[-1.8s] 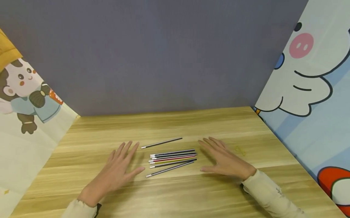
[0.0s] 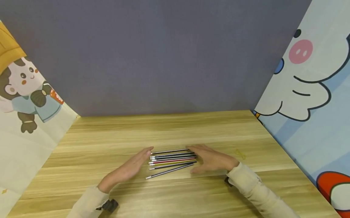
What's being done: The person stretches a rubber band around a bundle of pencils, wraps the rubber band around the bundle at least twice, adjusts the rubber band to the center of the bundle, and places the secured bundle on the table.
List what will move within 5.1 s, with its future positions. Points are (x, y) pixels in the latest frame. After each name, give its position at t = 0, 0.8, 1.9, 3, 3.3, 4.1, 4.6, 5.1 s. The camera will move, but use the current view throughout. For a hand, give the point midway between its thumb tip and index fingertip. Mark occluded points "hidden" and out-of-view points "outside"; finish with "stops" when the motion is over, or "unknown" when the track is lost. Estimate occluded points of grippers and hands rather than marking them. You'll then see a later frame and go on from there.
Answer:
left hand: (151, 150) (152, 155) (155, 165) (147, 148) (149, 150) (147, 151) (151, 153) (148, 154)
right hand: (190, 160) (194, 163) (190, 164) (196, 147) stops

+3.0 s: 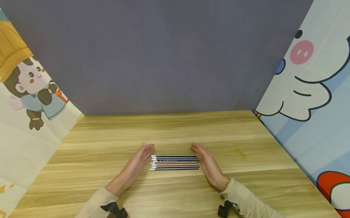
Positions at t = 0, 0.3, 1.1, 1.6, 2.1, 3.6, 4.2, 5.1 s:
left hand: (149, 146) (151, 148) (149, 149) (153, 151) (150, 151) (162, 162) (165, 167) (169, 172)
right hand: (197, 146) (195, 147) (195, 146) (193, 147) (194, 147) (192, 164) (192, 167) (188, 170)

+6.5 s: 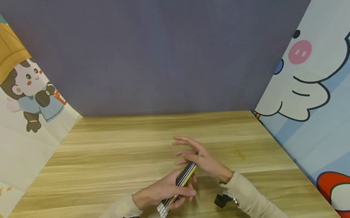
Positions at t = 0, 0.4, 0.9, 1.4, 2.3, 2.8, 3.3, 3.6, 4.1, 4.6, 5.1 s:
bundle of pencils: (179, 183) (177, 184) (174, 180) (169, 172) (169, 175) stops
yellow rubber band: (240, 154) (240, 154) (240, 154) (240, 154) (239, 155) (237, 149) (233, 151) (229, 150) (214, 154) (200, 153) (184, 152)
left hand: (196, 190) (195, 188) (191, 180) (185, 170) (185, 172) (185, 172) (186, 175) (186, 175) (186, 176) stops
right hand: (179, 146) (176, 153) (181, 144) (199, 142) (242, 157) (240, 148) (239, 149) (229, 147) (217, 154) (198, 154) (182, 156)

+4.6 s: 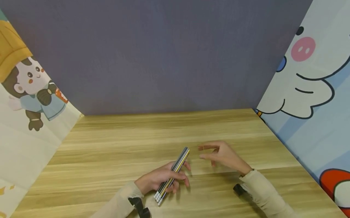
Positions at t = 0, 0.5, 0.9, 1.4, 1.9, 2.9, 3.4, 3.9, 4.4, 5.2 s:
bundle of pencils: (173, 175) (173, 175) (174, 177) (170, 167) (169, 164) (173, 171) (162, 159) (165, 158) stops
yellow rubber band: (203, 151) (188, 150) (189, 154) (185, 145) (184, 141) (191, 161) (179, 151) (184, 149) (183, 148) (185, 144)
left hand: (189, 175) (190, 176) (191, 178) (188, 166) (186, 161) (183, 174) (168, 157) (171, 157) stops
right hand: (201, 152) (185, 154) (184, 160) (189, 150) (192, 144) (190, 164) (180, 163) (184, 164) (184, 166) (189, 152)

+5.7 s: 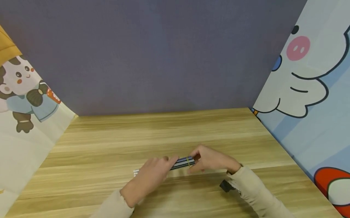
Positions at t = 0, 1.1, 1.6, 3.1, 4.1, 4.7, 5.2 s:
bundle of pencils: (166, 167) (162, 179) (151, 161) (167, 143) (172, 147) stops
yellow rubber band: (188, 162) hidden (173, 149) (189, 139) (191, 145) (188, 146) (188, 145)
left hand: (174, 166) (168, 169) (156, 158) (149, 128) (155, 133) stops
right hand: (190, 173) (191, 168) (178, 154) (192, 139) (187, 146) (186, 148) (190, 145)

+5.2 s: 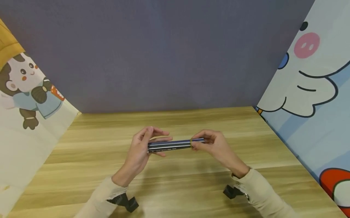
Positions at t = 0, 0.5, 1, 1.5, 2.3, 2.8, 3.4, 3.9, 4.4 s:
bundle of pencils: (176, 145) (176, 146) (179, 150) (178, 150) (180, 156) (180, 158) (179, 161) (178, 163) (181, 150)
yellow rubber band: (191, 144) (191, 146) (191, 150) (189, 151) (192, 156) (189, 160) (190, 161) (188, 163) (188, 151)
left hand: (157, 131) (157, 132) (159, 134) (157, 133) (162, 138) (166, 140) (174, 146) stops
right hand: (194, 144) (193, 145) (190, 150) (189, 152) (189, 159) (188, 167) (181, 168) (181, 169) (194, 158)

